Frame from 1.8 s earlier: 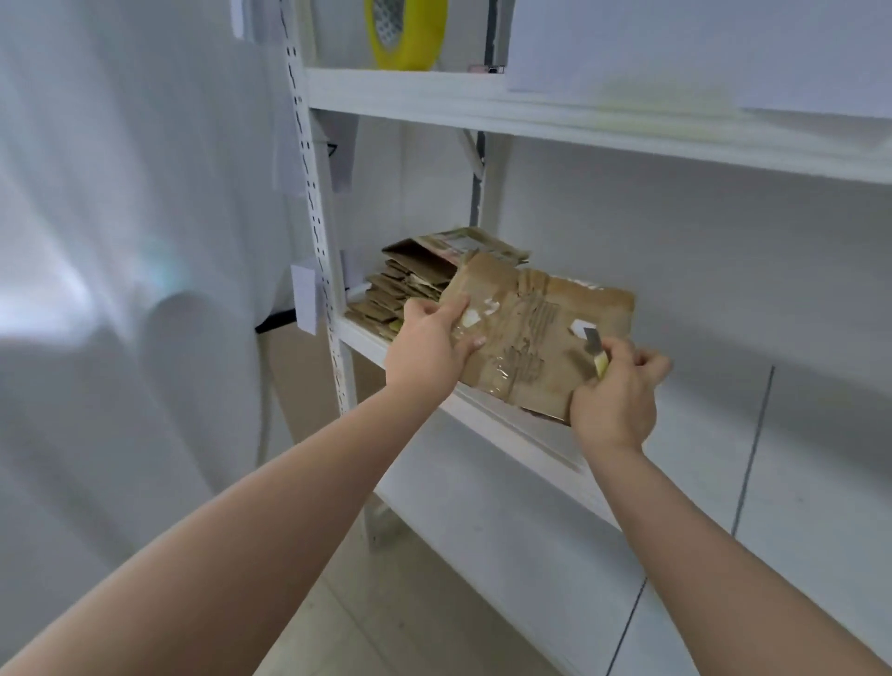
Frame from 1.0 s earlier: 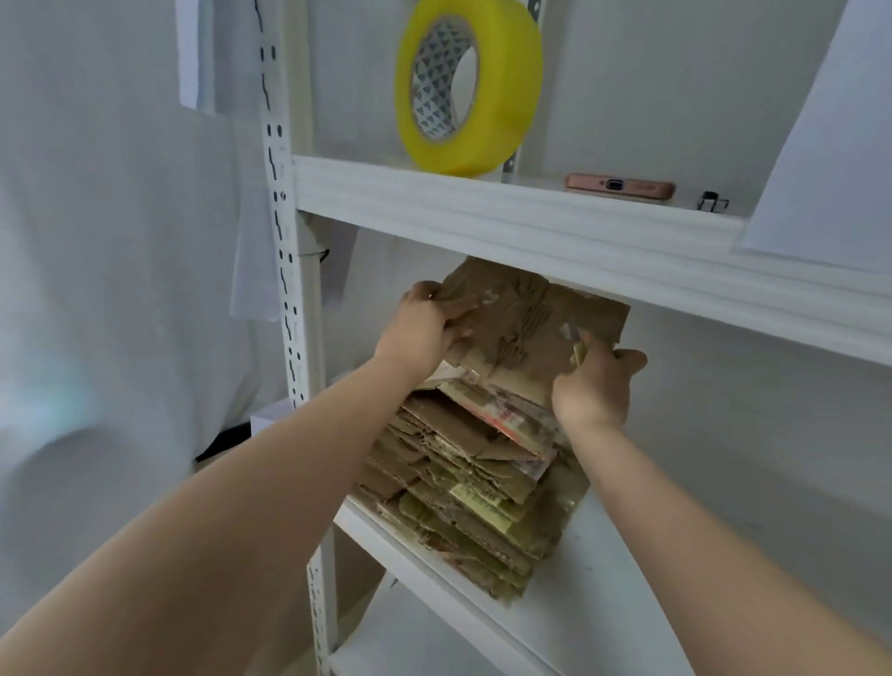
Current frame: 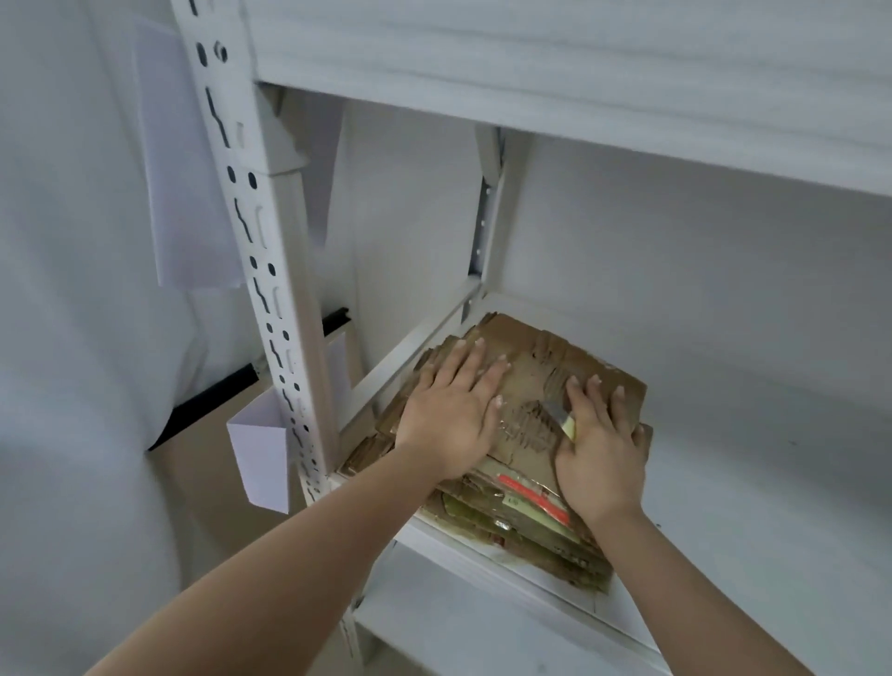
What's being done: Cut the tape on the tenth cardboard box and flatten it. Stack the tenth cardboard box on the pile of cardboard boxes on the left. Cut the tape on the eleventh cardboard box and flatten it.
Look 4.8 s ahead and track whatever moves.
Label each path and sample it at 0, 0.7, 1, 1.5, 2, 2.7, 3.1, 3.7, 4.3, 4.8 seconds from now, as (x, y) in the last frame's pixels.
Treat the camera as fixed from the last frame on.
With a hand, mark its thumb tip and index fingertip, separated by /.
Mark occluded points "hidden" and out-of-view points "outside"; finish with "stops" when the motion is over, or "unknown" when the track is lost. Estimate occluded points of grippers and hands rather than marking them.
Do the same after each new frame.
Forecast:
flattened brown cardboard box with black print: (532, 397) (539, 381) (557, 340) (569, 328) (544, 309) stops
yellow utility knife: (566, 424) (579, 398) (587, 381) (651, 406) (857, 553) outside outside outside outside outside
left hand: (496, 391)/(501, 350) (525, 376)/(498, 347) (539, 361)/(521, 313) (553, 385)/(543, 331) (750, 516)/(731, 459) outside outside outside outside outside
right hand: (564, 429)/(577, 372) (582, 404)/(579, 378) (595, 390)/(586, 354) (656, 421)/(662, 364) (864, 570)/(863, 524) outside outside outside outside outside

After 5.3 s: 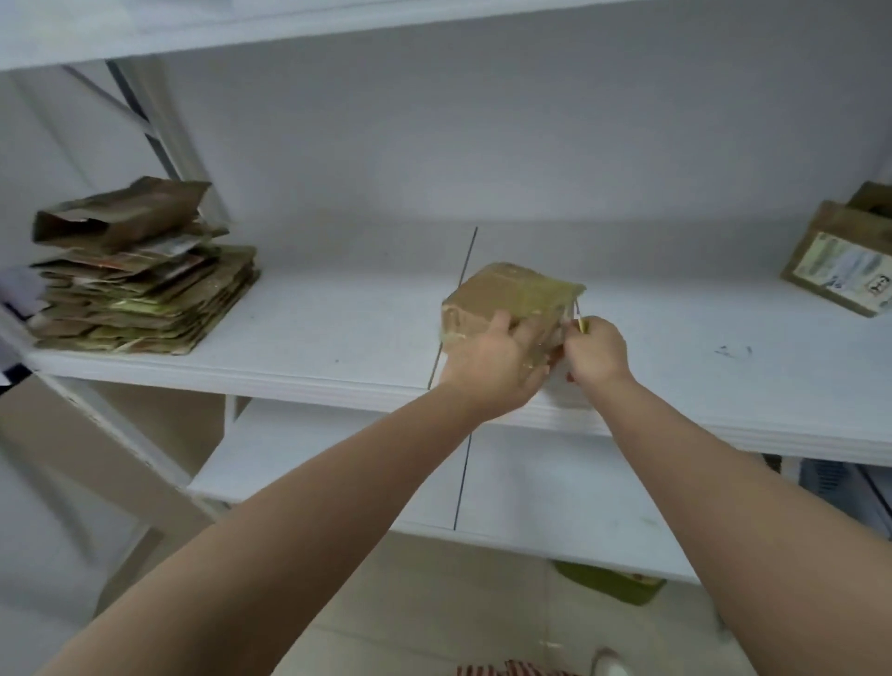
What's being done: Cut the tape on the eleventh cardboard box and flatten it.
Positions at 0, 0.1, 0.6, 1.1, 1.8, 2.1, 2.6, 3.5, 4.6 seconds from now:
small taped cardboard box with white sticker: (507, 315) (516, 328) (561, 322) (580, 332) (578, 324) (580, 325) (579, 324) (560, 322) (561, 322)
yellow utility knife: (580, 322) (592, 333) (654, 344) (674, 350) (667, 339) (658, 322) (648, 355) (686, 357) (665, 354)
left hand: (543, 363)/(534, 316) (529, 340)/(526, 293) (559, 339)/(546, 297) (615, 339)/(603, 311) (621, 323)/(612, 301) (625, 313)/(621, 296) (623, 314)/(617, 293) (548, 335)/(587, 310) (551, 337)/(582, 305)
right hand: (567, 314)/(560, 339) (575, 330)/(573, 347) (655, 366)/(645, 355) (675, 362)/(664, 353) (667, 353)/(650, 349) (662, 345)/(645, 346) (646, 370)/(644, 371) (687, 358)/(677, 362) (669, 360)/(670, 357)

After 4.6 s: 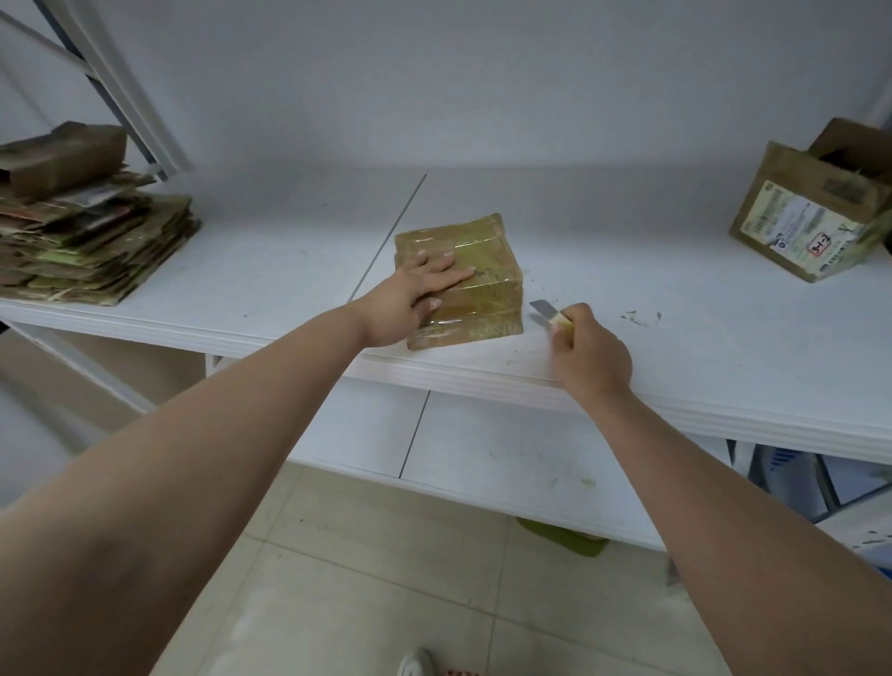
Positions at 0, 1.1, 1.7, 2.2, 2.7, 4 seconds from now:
small taped cardboard box with white sticker: (460, 282) (455, 280) (427, 283) (432, 282) (434, 283) (451, 288)
yellow utility knife: (557, 319) (511, 292) (525, 305) (504, 333) (495, 338) (537, 306)
left hand: (431, 299)/(467, 265) (444, 314)/(451, 264) (454, 310)/(448, 258) (462, 305)/(454, 260) (464, 302)/(457, 262) (450, 356)/(436, 279)
right hand: (559, 326)/(565, 322) (496, 296)/(502, 267) (524, 313)/(531, 319) (509, 341)/(512, 338) (515, 363)/(510, 360) (498, 300)/(520, 311)

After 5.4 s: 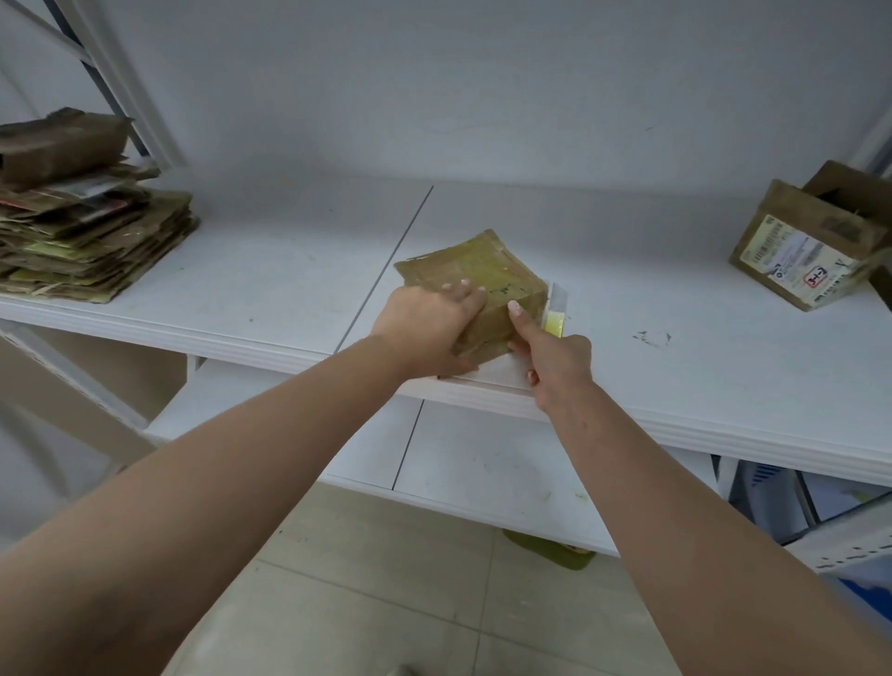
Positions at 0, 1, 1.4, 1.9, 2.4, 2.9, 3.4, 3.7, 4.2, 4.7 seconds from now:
small taped cardboard box with white sticker: (474, 300) (461, 291) (458, 292) (463, 292) (484, 286) (469, 300) (474, 302) (475, 302) (467, 300) (499, 298)
yellow utility knife: (555, 319) (533, 272) (519, 271) (533, 290) (547, 280) (564, 305) (579, 311) (538, 296) (543, 320) (581, 330)
left hand: (483, 355)/(478, 289) (464, 343)/(483, 281) (462, 343)/(485, 280) (464, 350)/(483, 282) (516, 342)/(493, 288) (469, 283)/(453, 306) (482, 282)/(495, 263) (465, 276)/(488, 267) (428, 309)/(442, 275) (421, 334)/(452, 284)
right hand: (510, 303)/(528, 334) (484, 283)/(502, 293) (482, 283)/(495, 295) (484, 288)/(506, 315) (516, 277)/(527, 299) (530, 299)/(539, 323) (532, 310)/(566, 312) (506, 302)/(539, 281) (534, 337)/(541, 344) (559, 333)/(556, 311)

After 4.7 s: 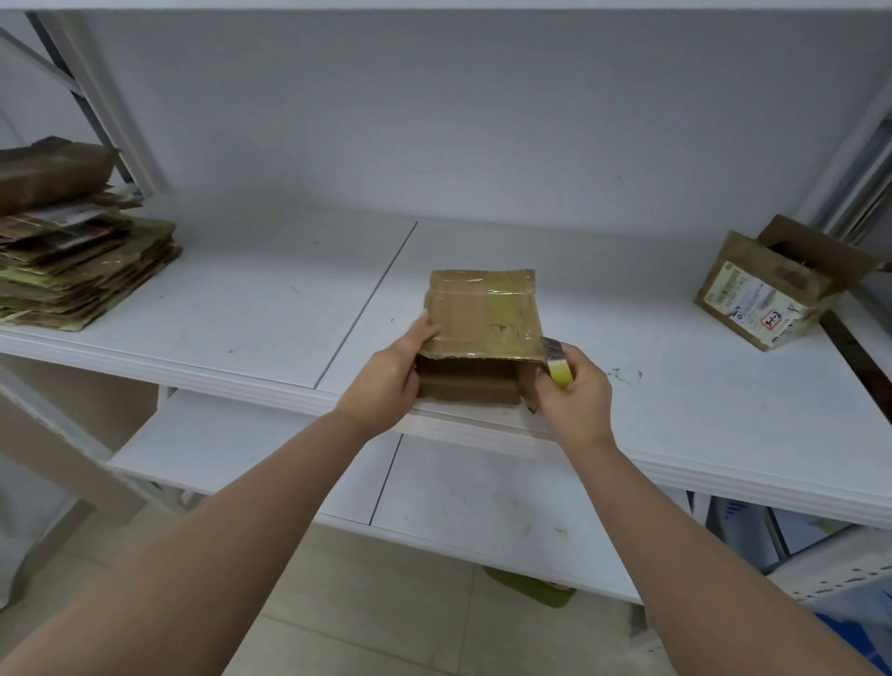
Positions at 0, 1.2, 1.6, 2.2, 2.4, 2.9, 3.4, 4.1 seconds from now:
small taped cardboard box with white sticker: (479, 336) (504, 390) (502, 392) (517, 376) (516, 373) (478, 377) (483, 375) (495, 357)
yellow utility knife: (557, 368) (537, 382) (534, 380) (603, 360) (596, 373) (543, 371) (509, 373) (545, 335)
left hand: (402, 369)/(434, 320) (484, 387)/(483, 345) (488, 387)/(485, 351) (440, 343)/(409, 323) (454, 358)/(415, 338) (440, 389)/(400, 357) (487, 383)/(475, 331) (484, 349)/(450, 299)
right hand: (537, 370)/(534, 349) (546, 385)/(546, 351) (543, 384)/(545, 354) (606, 369)/(597, 362) (579, 363)/(605, 362) (531, 374)/(557, 370) (506, 368)/(513, 329) (544, 335)/(552, 300)

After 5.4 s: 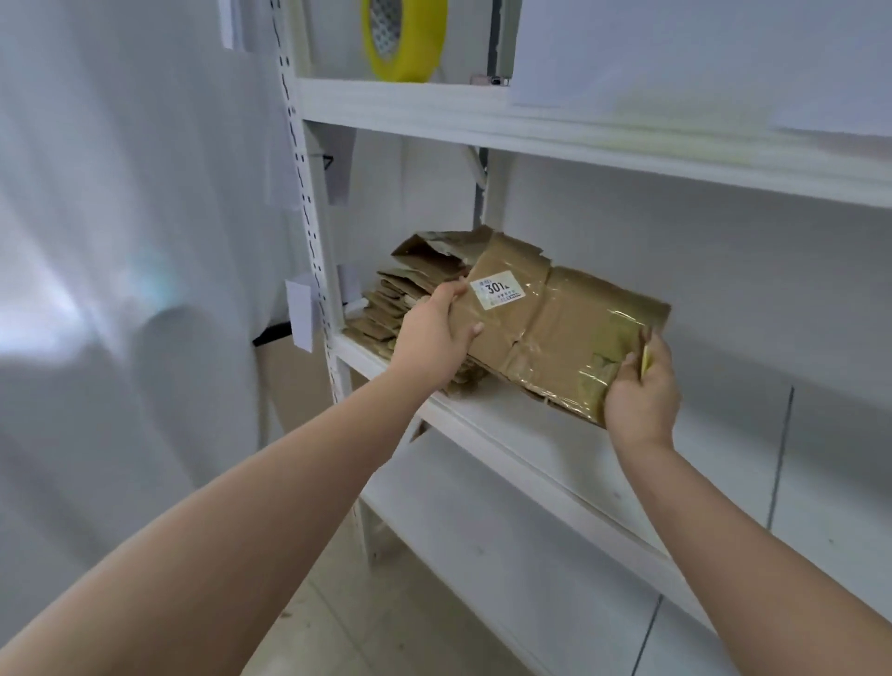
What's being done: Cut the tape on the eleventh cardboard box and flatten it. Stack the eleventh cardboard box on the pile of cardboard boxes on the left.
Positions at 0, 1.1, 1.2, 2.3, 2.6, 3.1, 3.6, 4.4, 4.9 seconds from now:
small taped cardboard box with white sticker: (555, 328) (446, 228) (438, 219) (426, 279) (425, 281) (423, 273) (407, 241) (441, 257) hidden
yellow utility knife: (647, 355) (520, 250) (517, 244) (482, 319) (482, 320) (478, 308) (484, 282) (844, 512) outside
left hand: (481, 321)/(464, 281) (424, 230)/(426, 227) (416, 223)/(418, 218) (436, 299)/(448, 278) (434, 300)/(440, 276) (433, 294)/(444, 273) (421, 257)/(438, 244) (687, 421)/(702, 413) outside
right hand: (635, 354)/(645, 324) (509, 254)/(521, 258) (506, 249)/(516, 248) (481, 319)/(491, 293) (479, 317)/(489, 294) (477, 308)/(491, 288) (479, 283)/(495, 263) (842, 505)/(822, 510) outside

